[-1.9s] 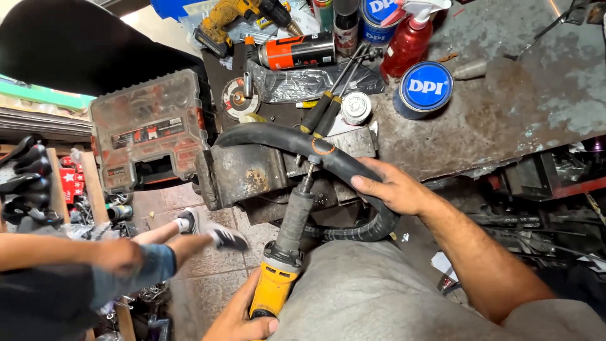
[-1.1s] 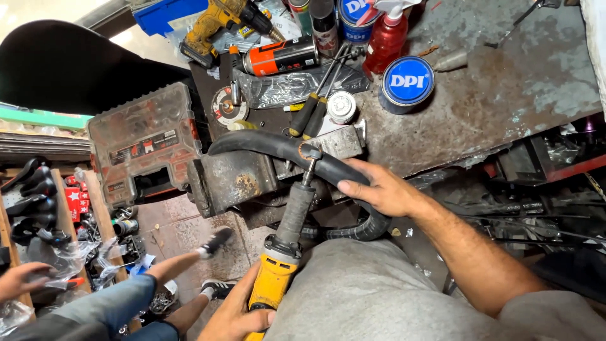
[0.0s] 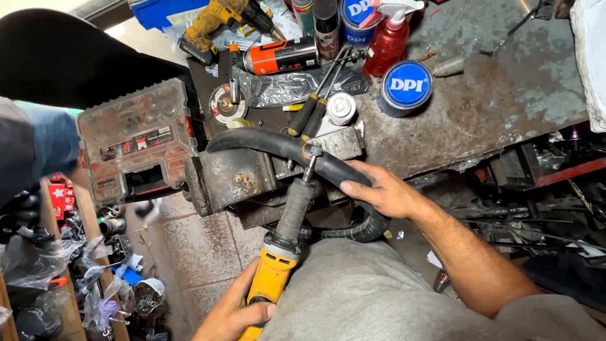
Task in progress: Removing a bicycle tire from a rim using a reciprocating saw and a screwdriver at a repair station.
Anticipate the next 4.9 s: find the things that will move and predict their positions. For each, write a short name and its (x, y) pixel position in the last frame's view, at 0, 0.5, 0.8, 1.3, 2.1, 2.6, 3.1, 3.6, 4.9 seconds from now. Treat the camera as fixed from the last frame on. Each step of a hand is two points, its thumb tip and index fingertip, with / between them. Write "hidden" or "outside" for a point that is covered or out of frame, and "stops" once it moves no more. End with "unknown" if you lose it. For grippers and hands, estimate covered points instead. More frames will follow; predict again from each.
yellow and grey die grinder: (280, 248) (285, 259) (280, 262) (284, 256) (277, 257) (281, 251) (281, 248) (280, 257) (284, 261)
left hand: (272, 309)/(277, 258) (269, 323)/(267, 265) (270, 324)/(264, 268) (269, 320)/(267, 263) (266, 320)/(265, 265) (271, 313)/(275, 260) (272, 307)/(275, 255) (269, 317)/(267, 266) (271, 322)/(267, 268)

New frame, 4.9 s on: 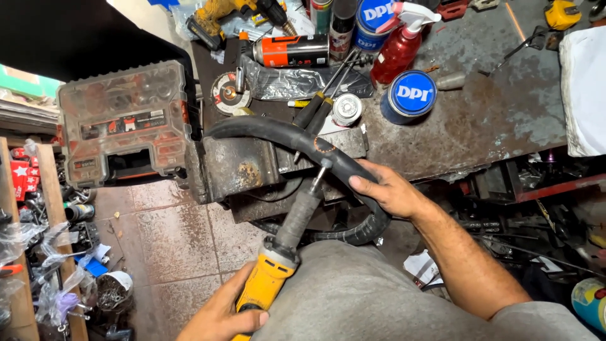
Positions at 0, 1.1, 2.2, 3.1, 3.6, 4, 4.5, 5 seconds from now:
yellow and grey die grinder: (279, 256) (277, 255) (278, 243) (280, 252) (272, 258) (273, 242) (273, 240) (270, 247)
left hand: (264, 317)/(261, 262) (263, 317)/(260, 260) (265, 302)/(267, 252) (264, 314)/(260, 258) (253, 321)/(252, 262) (261, 303)/(257, 249) (261, 301)/(261, 247) (256, 310)/(244, 255)
right hand: (352, 179)/(342, 175) (354, 181)/(343, 175) (353, 183)/(343, 176) (346, 192)/(343, 166) stops

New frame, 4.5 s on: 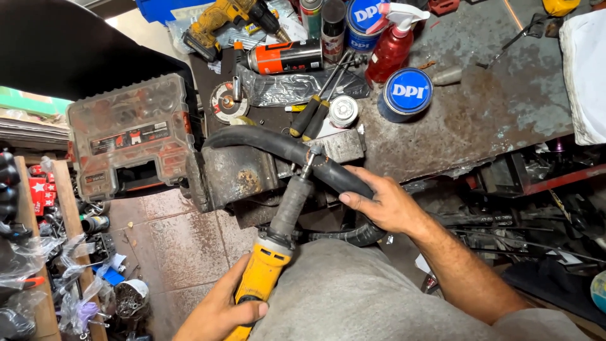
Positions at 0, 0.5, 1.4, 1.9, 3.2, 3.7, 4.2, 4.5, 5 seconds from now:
yellow and grey die grinder: (275, 245) (273, 252) (269, 249) (270, 260) (279, 261) (274, 259) (278, 250) (276, 254) (273, 250)
left hand: (265, 307)/(264, 253) (261, 316)/(249, 261) (260, 309)/(258, 257) (259, 320)/(258, 270) (266, 322)/(270, 267) (262, 323)/(262, 266) (265, 311)/(268, 257) stops

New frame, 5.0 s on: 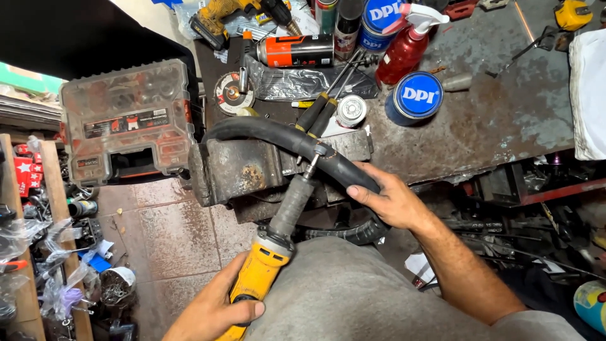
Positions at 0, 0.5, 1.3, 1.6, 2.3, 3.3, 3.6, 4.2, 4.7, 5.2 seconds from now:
yellow and grey die grinder: (274, 245) (273, 253) (278, 240) (271, 250) (282, 257) (277, 257) (283, 246) (273, 244) (273, 243) (278, 240)
left hand: (262, 306)/(264, 252) (259, 313)/(263, 259) (264, 299)/(268, 252) (259, 313)/(261, 258) (262, 318)/(271, 267) (260, 321)/(271, 266) (264, 306)/(272, 258) (257, 305)/(249, 250) (258, 307)/(255, 247) (261, 302)/(265, 247)

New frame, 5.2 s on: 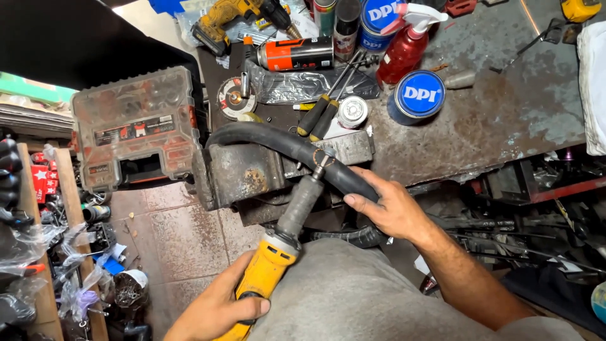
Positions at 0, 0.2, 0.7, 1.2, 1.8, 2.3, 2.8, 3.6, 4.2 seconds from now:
yellow and grey die grinder: (281, 243) (280, 255) (274, 248) (271, 260) (276, 263) (277, 250) (283, 267) (288, 251) (282, 255)
left hand: (265, 306)/(269, 251) (263, 317)/(267, 261) (260, 308)/(259, 256) (257, 324)/(258, 267) (260, 327)/(267, 270) (263, 311)/(257, 262) (263, 332)/(274, 278) (269, 314)/(276, 258) (265, 315)/(265, 259)

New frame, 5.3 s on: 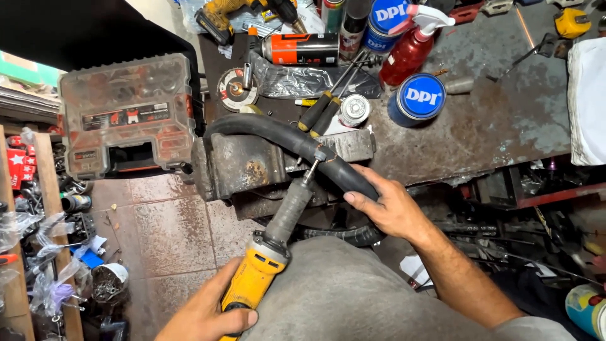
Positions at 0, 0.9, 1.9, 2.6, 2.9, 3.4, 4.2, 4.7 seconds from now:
yellow and grey die grinder: (268, 252) (273, 240) (274, 249) (252, 269) (299, 227) (500, 173) (567, 116) (567, 116)
left hand: (254, 315)/(251, 257) (260, 300)/(262, 252) (259, 311)/(265, 257) (243, 324)/(241, 274) (296, 278)/(283, 218) (382, 253)/(381, 221) (291, 259)/(285, 261) (254, 227)/(254, 226)
right hand: (348, 196)/(345, 169) (349, 196)/(345, 168) (350, 196)/(346, 169) (343, 187)/(347, 161) (372, 197)/(384, 158) (475, 183)/(496, 170) (509, 129)/(530, 131) (314, 220)/(314, 222)

